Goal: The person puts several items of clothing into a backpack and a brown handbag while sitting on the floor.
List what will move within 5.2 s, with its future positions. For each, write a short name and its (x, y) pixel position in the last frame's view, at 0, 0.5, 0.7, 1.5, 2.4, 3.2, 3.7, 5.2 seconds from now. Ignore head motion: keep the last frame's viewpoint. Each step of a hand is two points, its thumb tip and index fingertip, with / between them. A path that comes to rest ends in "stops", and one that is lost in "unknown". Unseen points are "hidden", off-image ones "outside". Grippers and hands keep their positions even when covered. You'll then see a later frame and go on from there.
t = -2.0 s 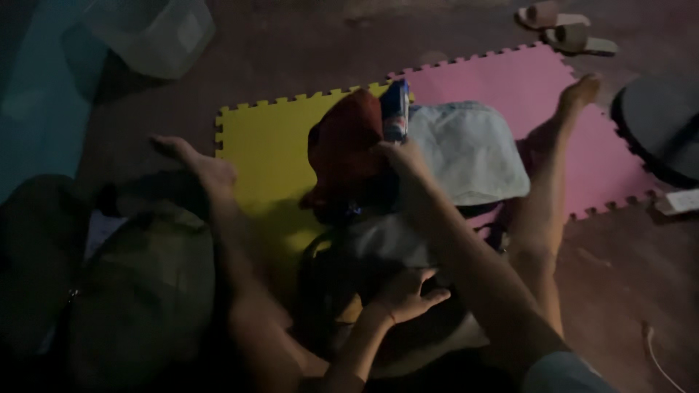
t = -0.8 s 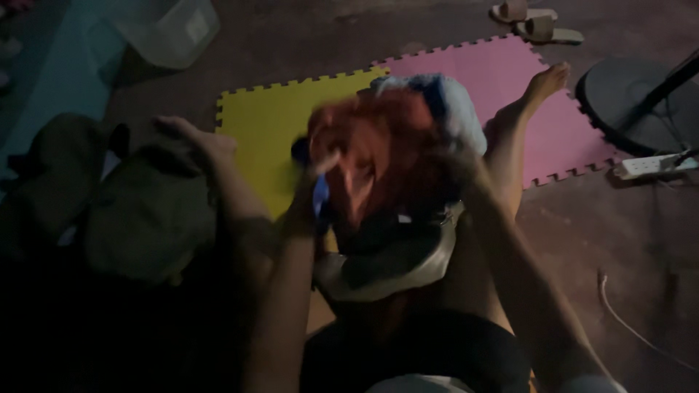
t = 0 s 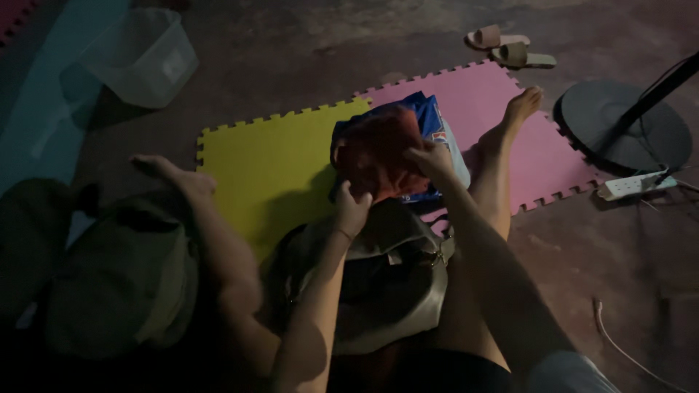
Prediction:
red-orange folded garment: (379, 153) (332, 158) (347, 276) (376, 281) (355, 249) (391, 335) (361, 271) (356, 246)
blue basketball jersey: (421, 120) (375, 183) stops
brown handbag: (369, 278) (369, 278) (369, 278) (352, 245) (346, 266) (353, 253) (349, 262) (359, 270)
left hand: (367, 192)/(349, 179) (320, 224)/(318, 212) (320, 271)/(325, 260) (330, 242)/(324, 219) (308, 240)/(304, 208) (332, 238)/(331, 240) (338, 218)/(337, 204) (402, 278)/(402, 271)
right hand: (407, 151)/(410, 147) (396, 148)/(389, 143) (393, 237)/(383, 237) (403, 266)/(397, 248) (375, 219)/(384, 219) (407, 306)/(393, 294) (376, 227)/(375, 215) (428, 317)/(409, 290)

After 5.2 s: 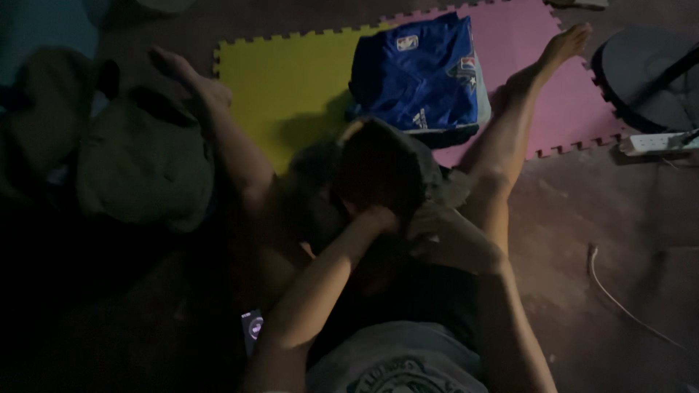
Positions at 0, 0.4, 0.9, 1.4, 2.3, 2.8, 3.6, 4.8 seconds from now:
red-orange folded garment: (374, 180) (363, 194) (355, 169) (345, 163) (342, 184) (341, 178) (346, 173) (372, 193)
brown handbag: (377, 196) (374, 208) (371, 190) (347, 181) (367, 188) (360, 183) (348, 186) (381, 199)
left hand: (414, 214)/(415, 209) (374, 252)/(381, 246) (368, 236)/(364, 233) (367, 214)/(352, 213) (313, 181)/(305, 166) (295, 195)/(288, 176) (331, 185)/(318, 159) (348, 205)/(343, 177)
right hand: (437, 243)/(423, 217) (397, 216)/(371, 191) (363, 210)/(344, 181) (362, 186)/(364, 162) (356, 206)/(343, 179) (357, 187)/(356, 162) (344, 196)/(341, 164) (459, 96)/(456, 93)

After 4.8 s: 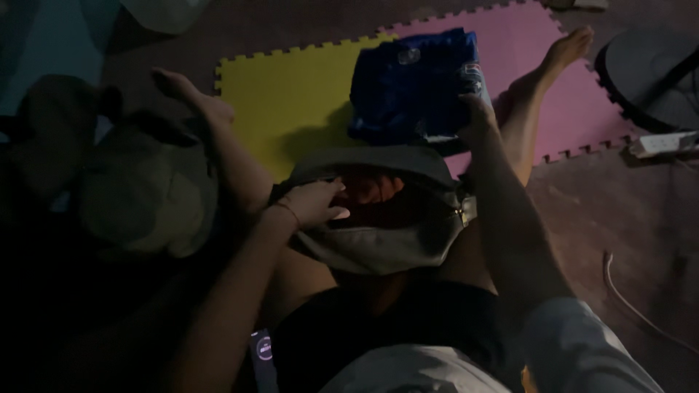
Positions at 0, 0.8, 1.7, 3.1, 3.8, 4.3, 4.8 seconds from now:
blue basketball jersey: (415, 87) (440, 53) (383, 190) (395, 228) stops
brown handbag: (377, 210) (378, 193) stops
left hand: (347, 213)/(342, 183) (326, 100)/(306, 79) (316, 222)/(326, 195) (391, 232)/(379, 199) (382, 227)/(356, 197) stops
right hand: (461, 96)/(458, 92) (549, 58)/(548, 12) (558, 152)/(513, 145) (393, 222)/(398, 192) (405, 222)/(412, 193) stops

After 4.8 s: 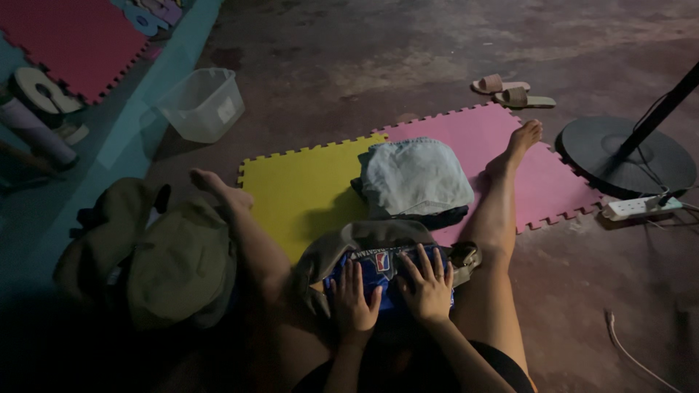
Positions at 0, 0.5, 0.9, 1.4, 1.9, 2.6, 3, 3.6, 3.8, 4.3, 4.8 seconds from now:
blue basketball jersey: (386, 278) (387, 279) (393, 282) (391, 287) (387, 286) (412, 263) (371, 321) (382, 302) (380, 300) (376, 270) (375, 273)
brown handbag: (371, 249) (371, 249) (371, 249) (371, 249) (371, 249) (359, 276) (366, 266) (370, 264) (371, 261) (379, 264) (376, 272)
left hand: (379, 286)/(355, 261) (380, 287)/(357, 262) (376, 289)/(354, 265) (375, 289)/(353, 264) (374, 288)/(352, 263) (363, 281)/(365, 260) (338, 280)/(347, 273) (350, 289)/(328, 269) (347, 257)/(336, 243) (328, 221)/(341, 213) (344, 246)/(330, 236)
right hand: (400, 281)/(404, 253) (401, 280)/(405, 253) (425, 273)/(446, 261) (404, 284)/(440, 274) (400, 288)/(411, 274) (405, 310)/(399, 276) (387, 315)/(377, 293) (411, 284)/(408, 276) (407, 281)/(403, 275) (410, 238)/(407, 220) (381, 294)/(368, 273)

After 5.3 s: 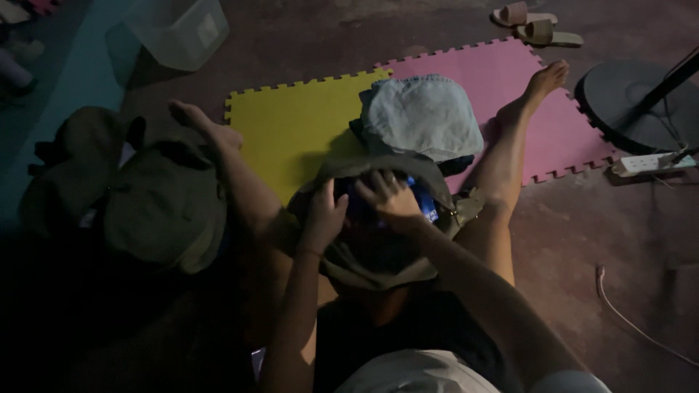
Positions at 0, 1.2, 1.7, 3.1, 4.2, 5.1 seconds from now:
blue basketball jersey: (384, 210) (371, 224) (391, 221) (375, 223) hidden hidden
left hand: (349, 195)/(332, 176) (380, 279)/(376, 255) (395, 286)/(385, 270) (428, 221)/(433, 214) (396, 219)/(392, 222) (391, 233)/(387, 233)
right hand: (376, 200)/(357, 182) (376, 244)/(361, 233) (366, 233)/(351, 217) (463, 215)/(466, 201) (489, 216)/(493, 205) (411, 235)/(407, 220)

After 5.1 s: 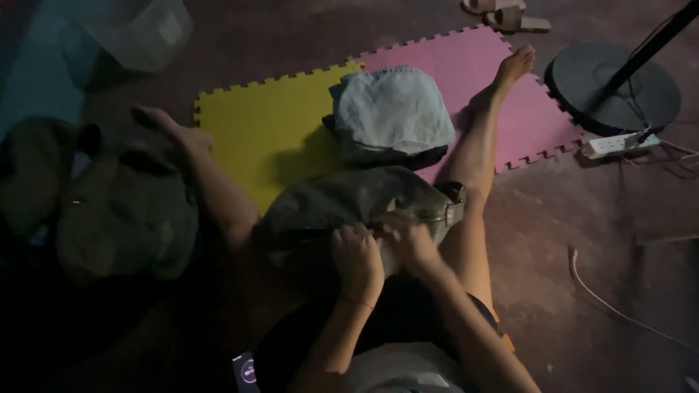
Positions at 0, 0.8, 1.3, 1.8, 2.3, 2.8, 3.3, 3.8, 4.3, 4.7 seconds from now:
left hand: (366, 231)/(362, 232) (355, 237)/(347, 232) (395, 233)/(395, 224) (357, 234)/(349, 238) (273, 241)/(262, 241) (362, 232)/(349, 201) (281, 205)/(263, 198) (275, 196)/(268, 220) (331, 132)/(312, 126) (350, 124)/(343, 133)
right hand: (386, 232)/(382, 218) (400, 230)/(403, 223) (402, 234)/(405, 220) (403, 232)/(401, 225) (416, 228)/(413, 222) (357, 232)/(355, 204) (407, 193)/(417, 181) (406, 186)/(415, 189) (412, 122)/(423, 112) (413, 110)/(430, 98)

